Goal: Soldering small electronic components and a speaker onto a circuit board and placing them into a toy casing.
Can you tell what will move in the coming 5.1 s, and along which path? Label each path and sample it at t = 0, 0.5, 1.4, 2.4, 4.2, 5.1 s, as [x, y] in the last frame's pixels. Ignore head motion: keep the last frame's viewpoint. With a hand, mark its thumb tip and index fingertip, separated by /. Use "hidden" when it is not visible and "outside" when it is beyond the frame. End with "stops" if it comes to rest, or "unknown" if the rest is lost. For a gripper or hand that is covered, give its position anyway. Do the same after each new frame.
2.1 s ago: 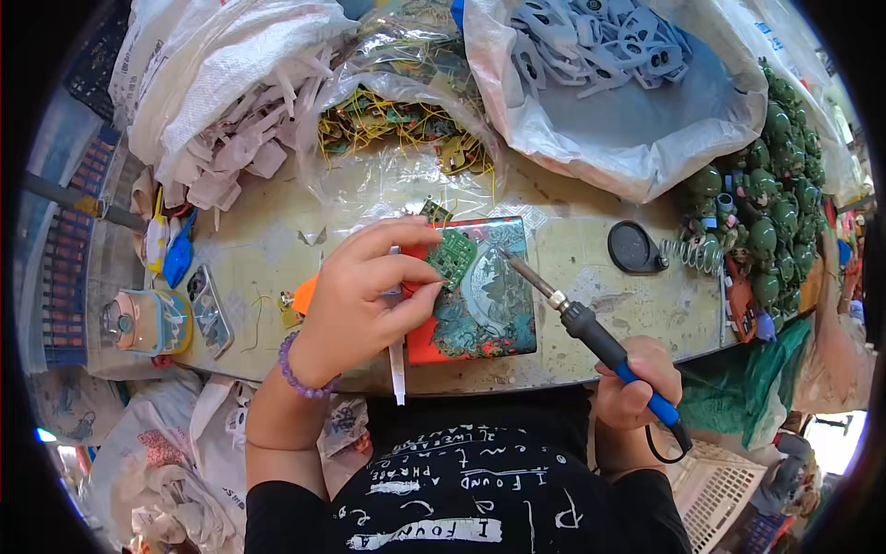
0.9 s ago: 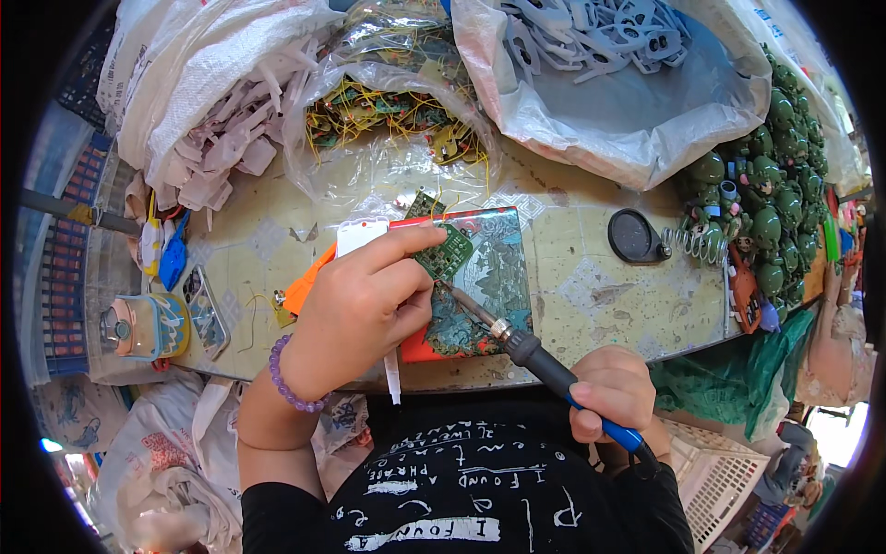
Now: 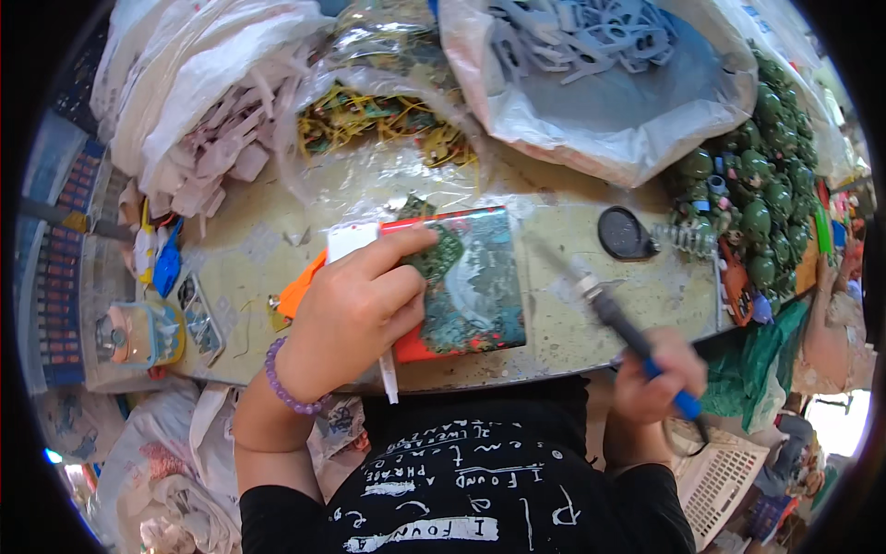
blue and black soldering iron: [623, 327] [759, 266] [726, 256] stops
green circuit board with wires: [438, 253] [428, 253] [430, 253] [426, 264] [373, 314] hidden
white toy front casing with speaker: hidden hidden hidden [562, 49] [449, 305] [451, 275]
left hand: [412, 298]/[410, 294] [403, 287]/[400, 283] [424, 295]/[406, 281] [431, 297]/[417, 242] [383, 272]/[386, 256] [381, 286]/[380, 275]
right hand: [652, 392]/[657, 354] [793, 260]/[775, 264] [737, 250]/[736, 247] [562, 63]/[567, 48] [393, 267]/[391, 245] [486, 256]/[482, 246]

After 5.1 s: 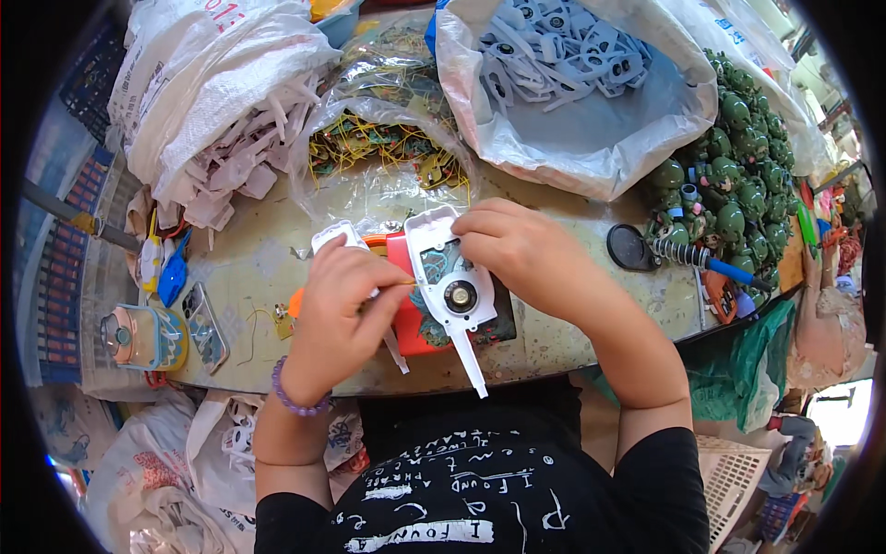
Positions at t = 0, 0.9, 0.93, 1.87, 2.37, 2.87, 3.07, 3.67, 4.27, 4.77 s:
blue and black soldering iron: [702, 259] [702, 259] [702, 259] [702, 259] [705, 256] [719, 352] [619, 369] [548, 355] stops
white toy front casing with speaker: [451, 280] [449, 246] [452, 255] [462, 300] stops
left hand: [390, 288]/[389, 278] [372, 299]/[369, 291] [369, 302]/[366, 294] [431, 287]/[430, 279] [419, 287]/[419, 277] [427, 292]/[422, 288] [430, 293]/[426, 292] stops
right hand: [483, 263]/[479, 253] [518, 245]/[505, 230] [515, 240]/[504, 226] [668, 304]/[673, 293] [730, 250]/[722, 247] [772, 401]/[769, 377] [666, 455]/[666, 403] [553, 432]/[586, 392] [549, 434]/[575, 393] [541, 443]/[568, 398]

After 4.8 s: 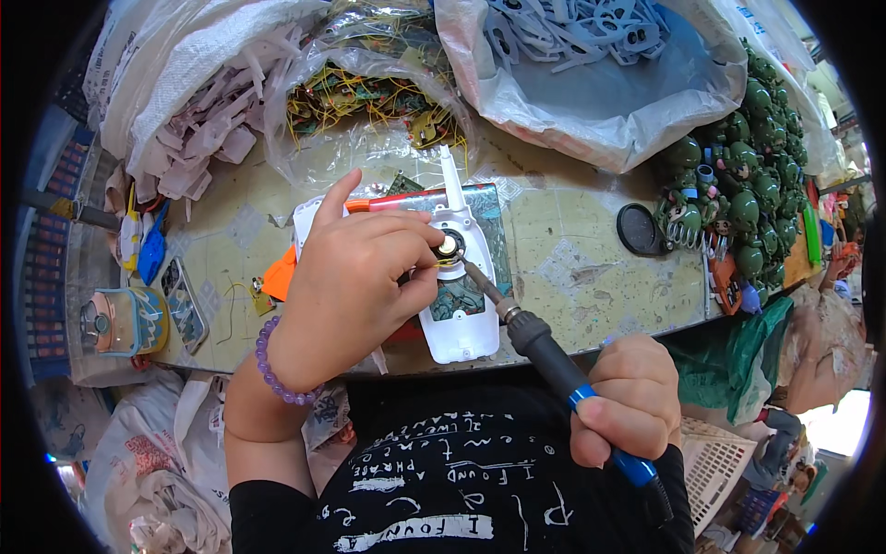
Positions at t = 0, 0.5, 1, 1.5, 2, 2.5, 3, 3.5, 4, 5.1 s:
blue and black soldering iron: [554, 363] [546, 366] [549, 365] [580, 366] [613, 343] [621, 321] [610, 332] [585, 342] [581, 342] [781, 308]
left hand: [422, 268]/[417, 271] [423, 267]/[420, 264] [426, 269]/[421, 269] [420, 272]/[416, 276] [415, 277]/[416, 274] [398, 274]/[403, 259] [435, 275]/[435, 269] [428, 277]/[428, 276] [432, 274]/[432, 278] [427, 270]/[427, 270]
right hand: [543, 453]/[577, 407] [540, 453]/[576, 408] [535, 451]/[573, 409] [561, 452]/[598, 413] [619, 452]/[635, 385] [642, 414]/[651, 360] [629, 431]/[645, 370] [572, 424]/[610, 384] [562, 426]/[602, 386] [816, 321]/[803, 315]

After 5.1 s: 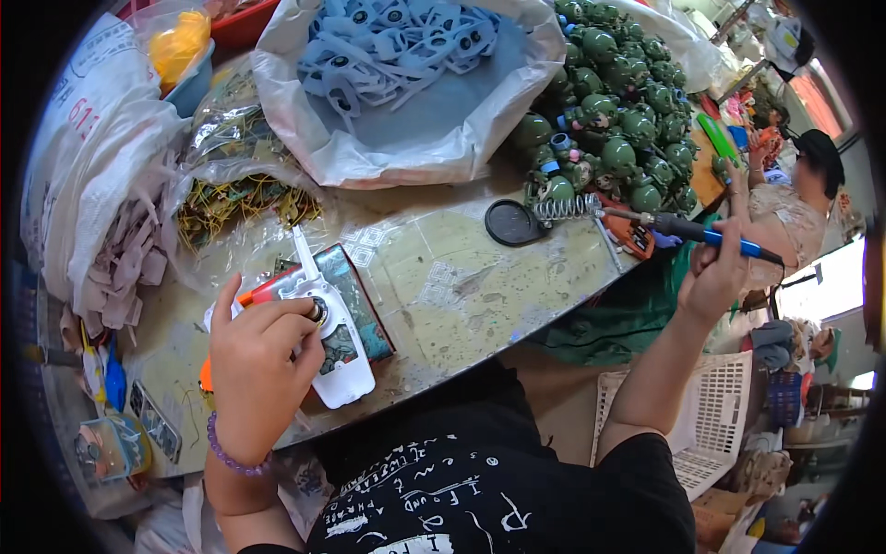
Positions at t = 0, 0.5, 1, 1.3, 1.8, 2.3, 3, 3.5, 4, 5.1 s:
blue and black soldering iron: [689, 231] [596, 205] stops
green circuit board with wires: hidden hidden [291, 355] [300, 347] hidden hidden [211, 420] [217, 517] stops
white toy back casing with antenna: [216, 317] [216, 317] [216, 317] [230, 342] [216, 332] [243, 349] [180, 429] [240, 501] hidden hidden
white toy front casing with speaker: [331, 339] [341, 331] [350, 322] [360, 297] [197, 358] [238, 340] [196, 453] [233, 519] hidden hidden
left hand: [309, 333]/[308, 333] [312, 335]/[310, 331] [271, 414]/[258, 402] [279, 379]/[270, 334] [262, 378]/[228, 351] [315, 415]/[308, 402] [273, 458]/[297, 453] [245, 498]/[268, 511] [149, 274]/[136, 264] [254, 408]/[251, 388]
right hand: [736, 224]/[719, 225] [618, 198]/[614, 196] [294, 247]/[300, 207] [265, 224]/[274, 211] [241, 446]/[205, 445] [324, 420]/[303, 419] [371, 445]/[347, 453] [383, 436]/[362, 443] [396, 427]/[378, 426] [299, 214]/[296, 212]

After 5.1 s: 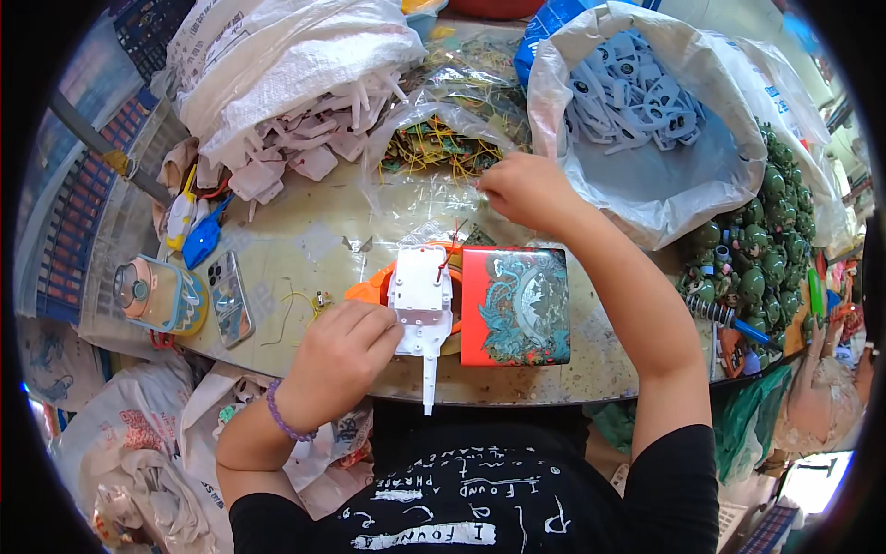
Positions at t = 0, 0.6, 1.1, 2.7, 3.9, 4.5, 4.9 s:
blue and black soldering iron: [725, 317] [725, 317] [725, 317] [725, 317] [740, 410] [571, 409] [561, 405]
white toy back casing with antenna: [421, 305] [432, 320] [432, 320] [435, 320] [430, 270] stops
green circuit board with wires: hidden [503, 207] [521, 283] [511, 291] [518, 290] stops
left hand: [382, 349]/[395, 331] [457, 240]/[451, 207] [436, 252]/[417, 250] [473, 316]/[474, 307] [482, 316]/[483, 308] stops
right hand: [497, 199]/[494, 195] [534, 207]/[531, 198] [546, 287]/[549, 269] [528, 304]/[523, 273] [757, 437]/[760, 426] [559, 478]/[583, 450] [545, 477]/[571, 446]

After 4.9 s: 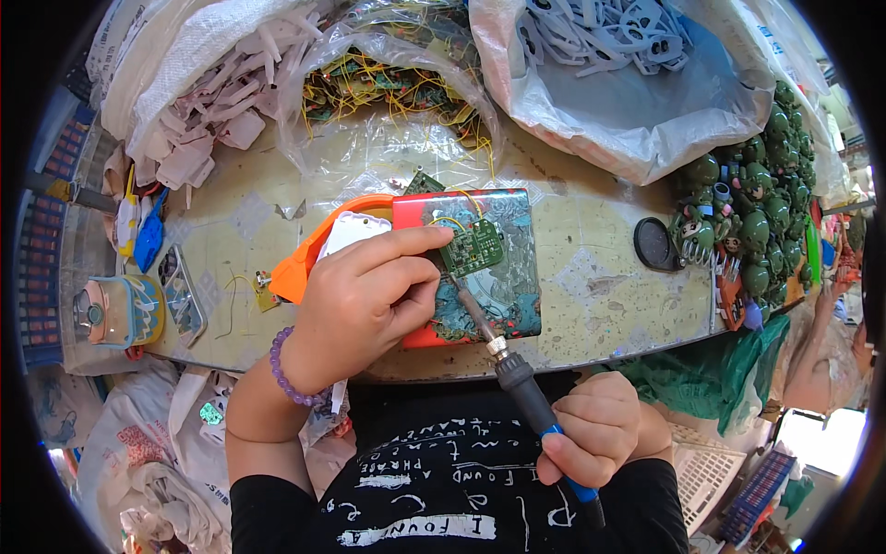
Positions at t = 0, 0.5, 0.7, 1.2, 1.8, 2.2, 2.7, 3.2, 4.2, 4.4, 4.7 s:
blue and black soldering iron: [530, 396] [526, 398] [538, 402] [554, 396] [590, 373] [586, 372] [578, 385] [544, 398] [523, 408] [519, 411] [509, 415]
green circuit board with wires: [472, 248] [473, 247] [472, 247] [468, 242] [477, 238] [465, 258] [443, 264] [429, 277] stops
left hand: [426, 283]/[425, 274] [429, 283]/[426, 273] [430, 279]/[427, 271] [419, 286]/[426, 272] [420, 292]/[431, 283] [421, 295]/[429, 282] [406, 308]/[418, 293] [393, 315]/[398, 304] stops
right hand: [519, 471]/[546, 442] [513, 470]/[536, 441] [521, 472]/[545, 444] [538, 473]/[563, 445] [585, 447]/[612, 420] [591, 448]/[612, 420] [580, 461]/[610, 423] [551, 477]/[576, 434] [526, 476]/[551, 449] [523, 476]/[541, 448] [516, 483]/[529, 460]

